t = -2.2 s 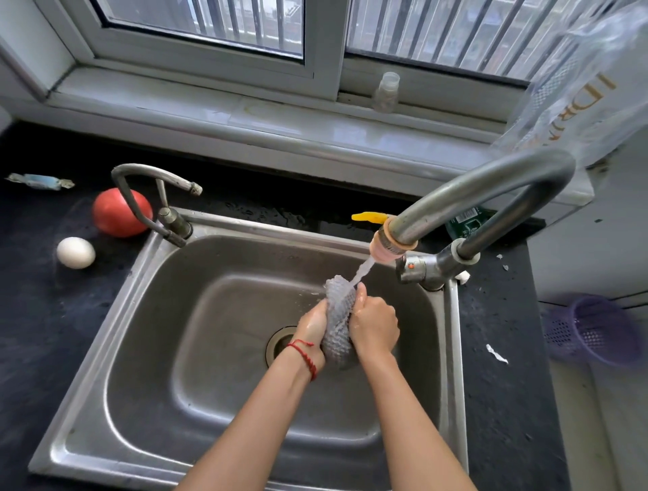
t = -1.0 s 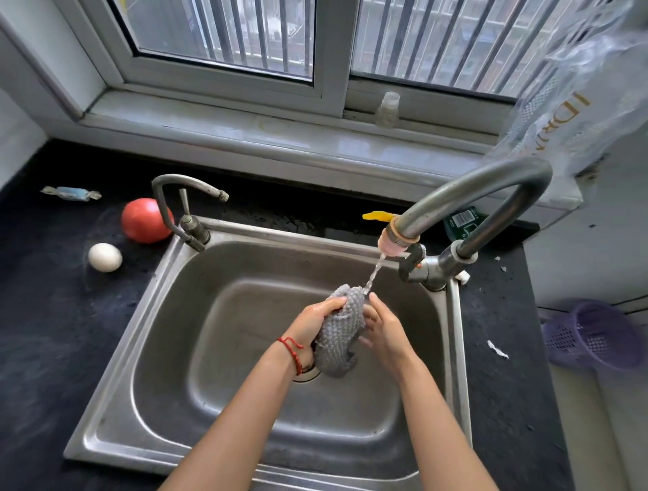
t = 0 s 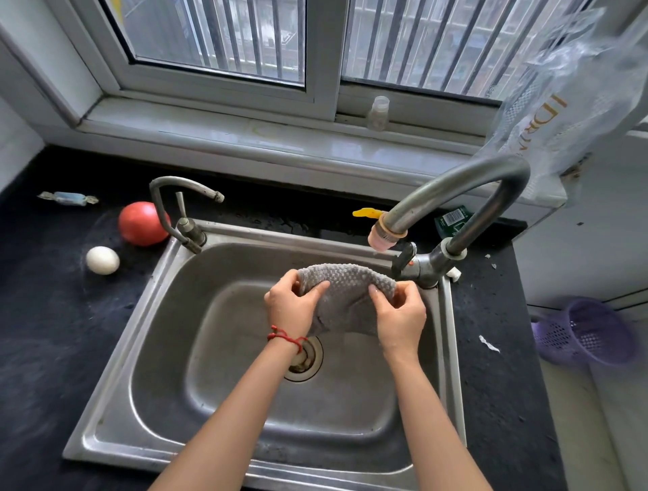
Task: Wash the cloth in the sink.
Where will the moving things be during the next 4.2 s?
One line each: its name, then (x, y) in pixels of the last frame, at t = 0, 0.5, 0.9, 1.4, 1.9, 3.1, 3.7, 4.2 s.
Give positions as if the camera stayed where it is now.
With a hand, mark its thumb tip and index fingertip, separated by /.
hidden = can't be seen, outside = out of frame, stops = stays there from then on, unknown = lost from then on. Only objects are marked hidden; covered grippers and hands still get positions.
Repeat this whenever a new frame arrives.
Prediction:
gray dish cloth: (345, 294) (347, 307) (356, 323) (354, 342) (349, 324) (341, 347) (343, 340) (325, 385)
left hand: (330, 279)/(306, 293) (319, 287)/(352, 303) (377, 346)/(376, 317) (377, 330)/(385, 335) (336, 341)/(333, 342) (342, 371)/(331, 380) (338, 358)/(335, 352) unknown
right hand: (371, 284)/(382, 292) (345, 288)/(353, 288) (362, 274)/(367, 280) (367, 270)/(349, 269) (343, 306)/(350, 299) (331, 304)/(347, 311) (349, 301)/(343, 309) (344, 317)/(350, 319)

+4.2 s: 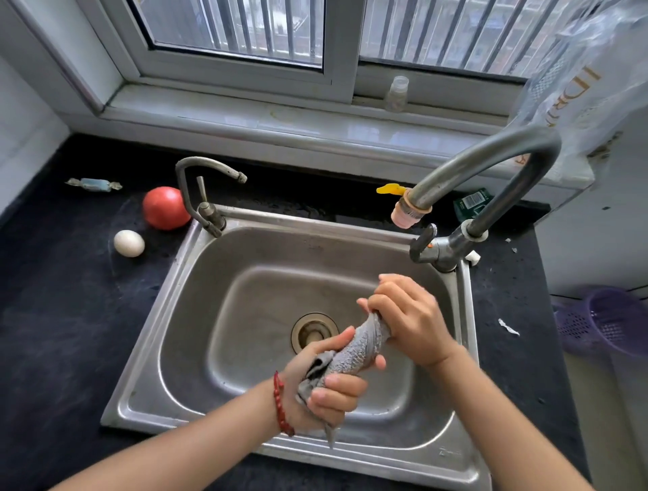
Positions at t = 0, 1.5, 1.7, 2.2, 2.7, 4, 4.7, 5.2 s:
gray dish cloth: (346, 360) (358, 340) (356, 344) (350, 339) (356, 338) (361, 368) (339, 344) (371, 340)
right hand: (364, 296)/(371, 297) (332, 375)/(348, 364) (327, 379)/(341, 369) (338, 367)/(339, 352) (353, 310)/(365, 325) (397, 306)/(377, 300) (373, 301)/(370, 324) (402, 293)/(405, 281)

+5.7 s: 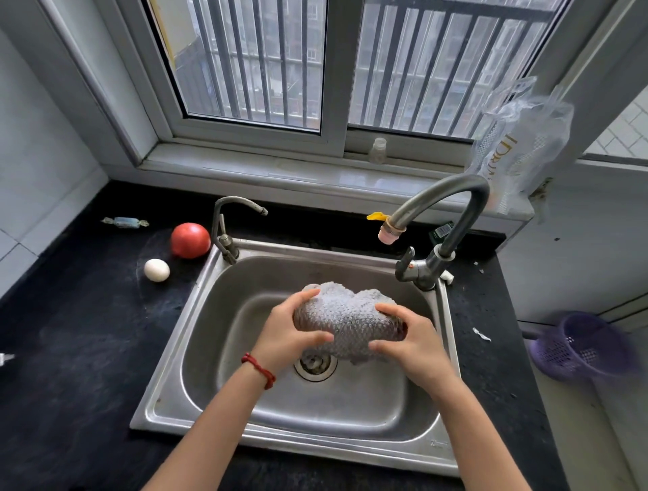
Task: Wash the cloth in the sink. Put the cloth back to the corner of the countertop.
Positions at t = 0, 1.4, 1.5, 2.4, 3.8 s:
gray dish cloth: (346, 320) (328, 323) (325, 339) (270, 442) outside
left hand: (331, 333)/(323, 291) (316, 341)/(325, 314) (308, 339)/(325, 312) (265, 440)/(243, 424) unknown
right hand: (368, 343)/(369, 304) (332, 332)/(334, 324) (329, 336)/(326, 322) (276, 440)/(269, 424) outside

